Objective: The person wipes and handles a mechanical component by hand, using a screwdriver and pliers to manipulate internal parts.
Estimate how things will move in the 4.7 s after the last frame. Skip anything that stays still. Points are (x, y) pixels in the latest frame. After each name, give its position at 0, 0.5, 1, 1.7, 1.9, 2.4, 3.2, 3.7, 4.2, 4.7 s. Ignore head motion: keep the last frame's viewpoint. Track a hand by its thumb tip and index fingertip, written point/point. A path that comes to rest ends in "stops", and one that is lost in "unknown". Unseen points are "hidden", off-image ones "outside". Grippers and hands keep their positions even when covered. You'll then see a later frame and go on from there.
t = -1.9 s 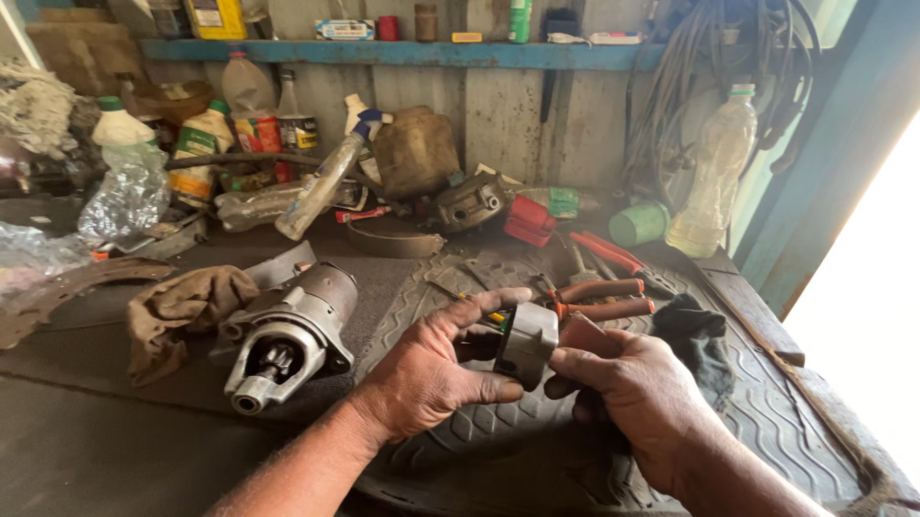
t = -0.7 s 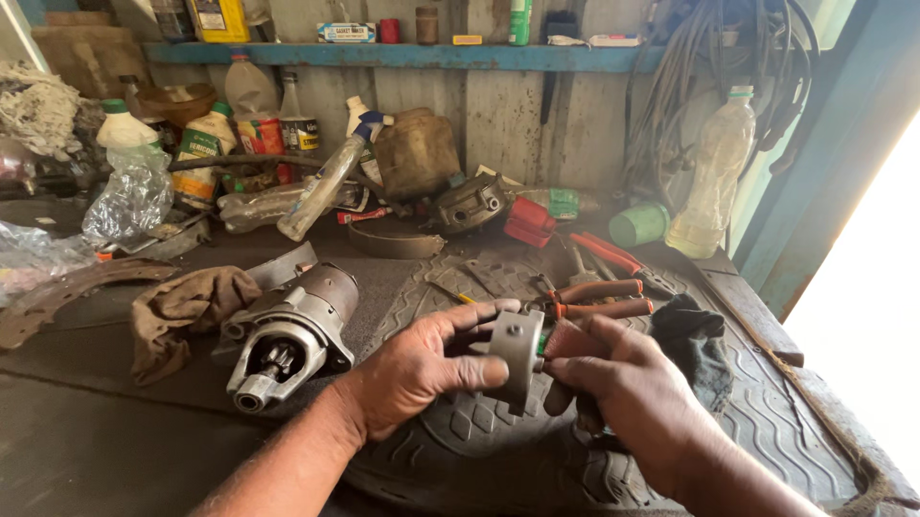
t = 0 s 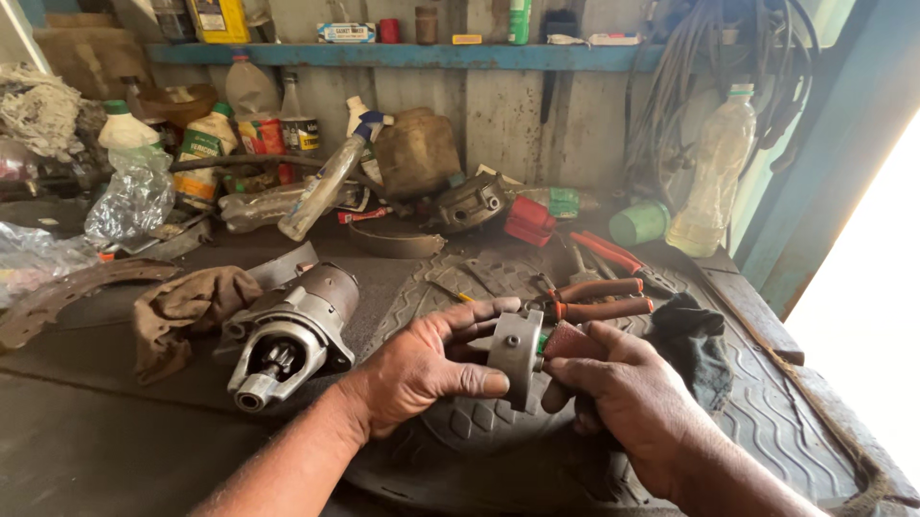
reddish-brown sandpaper piece: (571, 343) (574, 341) (562, 342) (578, 337) (578, 334) (577, 337) (562, 348) (562, 347) (546, 356) (571, 351)
left hand: (498, 375)/(523, 309) (504, 362)/(528, 311) (476, 309)/(514, 349) (506, 358)/(527, 305) (517, 390)/(535, 301) (474, 300)/(502, 297) (509, 387)/(524, 324) (486, 325)/(514, 350) (478, 297)/(512, 353) (490, 314)/(521, 361)

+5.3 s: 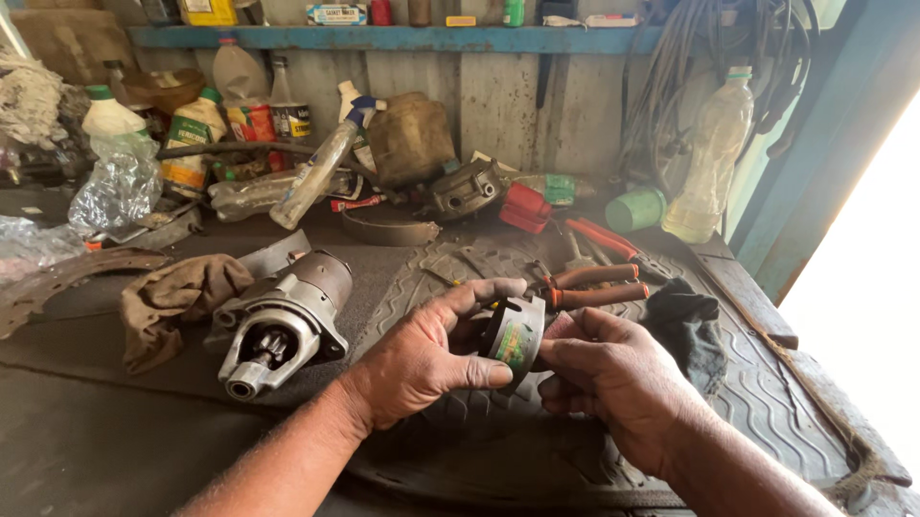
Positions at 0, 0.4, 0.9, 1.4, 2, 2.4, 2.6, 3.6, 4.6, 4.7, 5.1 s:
grey metal motor end cap: (513, 342) (502, 341) (494, 333) (498, 339) (500, 334) (495, 338) (498, 340) (509, 358) (514, 330) (508, 335) (525, 346)
reddish-brown sandpaper piece: (562, 327) (551, 328) (533, 329) (547, 336) (575, 305) (567, 307) (520, 340) hidden hidden hidden hidden
left hand: (509, 378)/(528, 291) (488, 313)/(510, 337) (473, 300)/(505, 334) (490, 325)/(509, 330) (489, 371)/(519, 263) (501, 401)/(502, 250) (502, 405)/(506, 244) (515, 403)/(530, 257) (506, 348)/(532, 303) (489, 332)/(519, 315) (515, 398)/(529, 297)
right hand: (548, 340)/(553, 345) (539, 344)/(546, 327) (548, 346)/(543, 328) (550, 362)/(544, 332) (568, 321)/(556, 307) (563, 328)/(554, 301) (534, 355)/(518, 333) (527, 353)/(514, 328) (539, 339)/(533, 321) (534, 347)/(531, 335) (533, 348)/(526, 343)

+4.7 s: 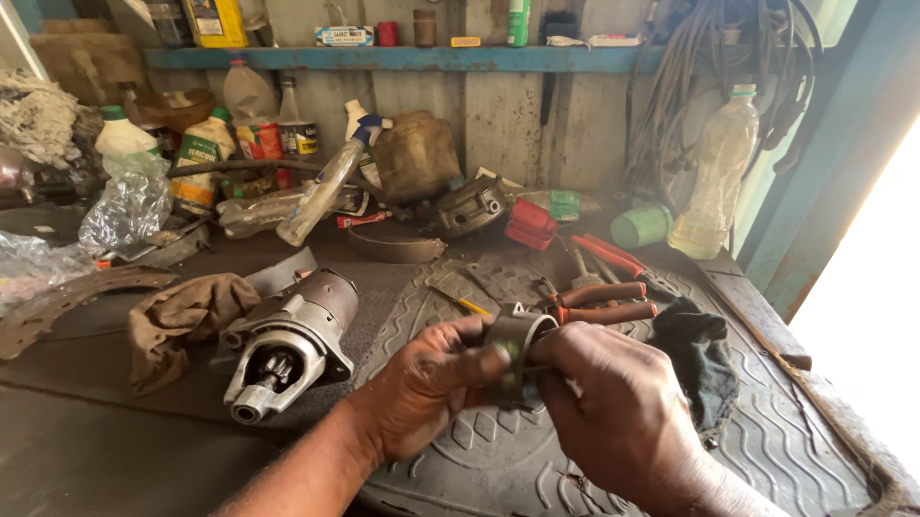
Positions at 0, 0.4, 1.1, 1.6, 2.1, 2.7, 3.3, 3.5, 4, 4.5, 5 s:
grey metal motor end cap: (516, 356) (533, 368) (531, 362) (532, 369) (538, 370) (516, 363) (510, 369) (522, 365) (524, 360) (517, 357) (525, 356)
left hand: (498, 354)/(528, 335) (524, 421)/(537, 317) (522, 401)/(533, 324) (535, 424)/(538, 325) (542, 429)/(553, 319) (502, 338)/(529, 346) (505, 354)/(535, 362) (536, 420)/(535, 320) (538, 419)/(535, 328) (536, 416)/(534, 336) (483, 319)/(516, 307)
right hand: (543, 369)/(540, 356) (541, 369)/(534, 364) (543, 365)/(536, 352) (538, 364)/(533, 363) (543, 362)/(536, 357) (540, 377)/(529, 352) (537, 376)/(524, 351) (530, 370)/(523, 366) (545, 370)/(538, 357) (546, 371)/(533, 350) (536, 362)/(522, 348)

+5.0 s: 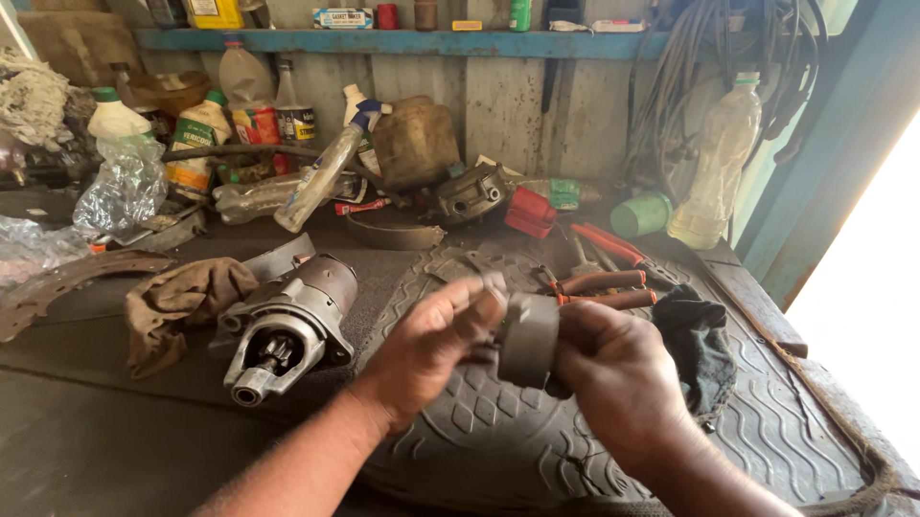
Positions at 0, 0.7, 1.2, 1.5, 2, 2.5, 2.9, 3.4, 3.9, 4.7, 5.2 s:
grey metal motor end cap: (528, 340) (517, 344) (510, 352) (514, 355) (508, 356) (506, 361) (505, 363) (504, 362) (512, 362) (526, 342) (541, 331)
left hand: (486, 301)/(518, 291) (520, 330)/(540, 291) (503, 304)/(535, 320) (506, 310)/(536, 316) (505, 305)/(534, 327) (503, 300)/(534, 337) (503, 302)/(533, 347) (502, 301)/(530, 340) (512, 323)/(532, 317) (547, 397)/(537, 296) (521, 349)/(514, 263)
right hand: (539, 347)/(524, 332) (542, 348)/(542, 342) (541, 364)/(524, 338) (546, 355)/(515, 317) (537, 364)/(521, 350) (537, 364)/(508, 336) (532, 358)/(527, 346) (541, 359)/(515, 339) (535, 362)/(536, 349) (534, 344)/(524, 332) (548, 332)/(538, 324)

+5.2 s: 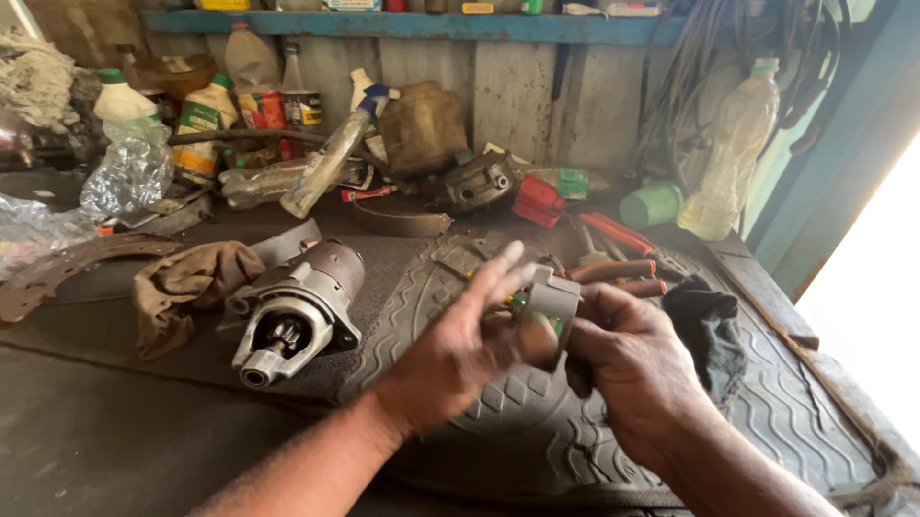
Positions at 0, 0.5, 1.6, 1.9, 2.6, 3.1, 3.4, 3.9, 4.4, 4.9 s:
grey metal motor end cap: (546, 319) (549, 333) (550, 339) (530, 345) (548, 337) (526, 340) (547, 343) (549, 342) (548, 345) (546, 338)
left hand: (528, 335)/(519, 250) (539, 376)/(551, 288) (542, 356)/(548, 314) (518, 307)/(532, 361) (542, 379)/(549, 293) (509, 301)/(534, 337) (542, 378)/(555, 296) (544, 385)/(548, 297) (549, 385)/(556, 293) (540, 358)/(547, 294)

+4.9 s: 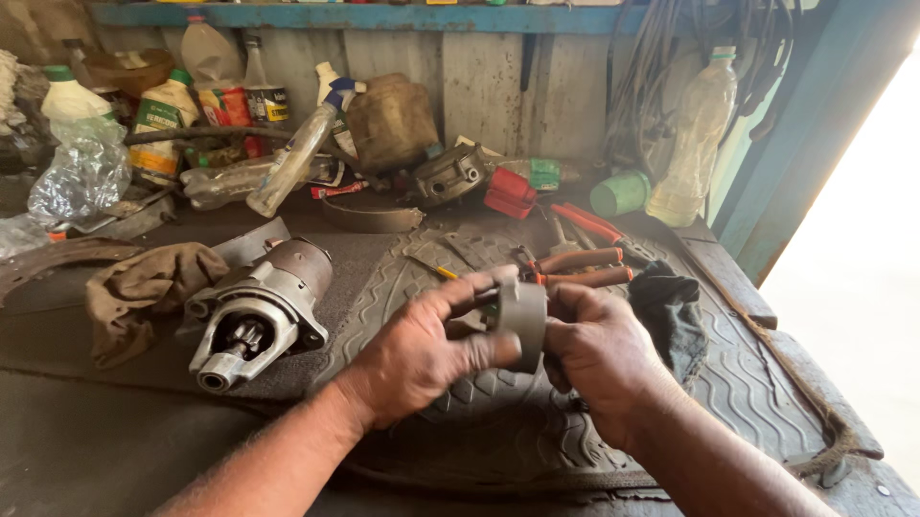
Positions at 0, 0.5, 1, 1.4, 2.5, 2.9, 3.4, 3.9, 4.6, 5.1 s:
left hand: (510, 345)/(521, 282) (498, 319)/(506, 295) (488, 289)/(519, 317) (455, 279)/(484, 280) (496, 325)/(511, 262) (493, 341)/(512, 273) (490, 337)/(508, 270) (491, 342)/(516, 274) (481, 294)/(493, 259) (494, 334)/(514, 269)
right hand: (517, 321)/(508, 303) (531, 329)/(524, 319) (516, 325)/(499, 304) (523, 318)/(509, 304) (520, 313)/(512, 301) (516, 313)/(511, 299) (520, 313)/(510, 296) (517, 314)/(512, 304) stops

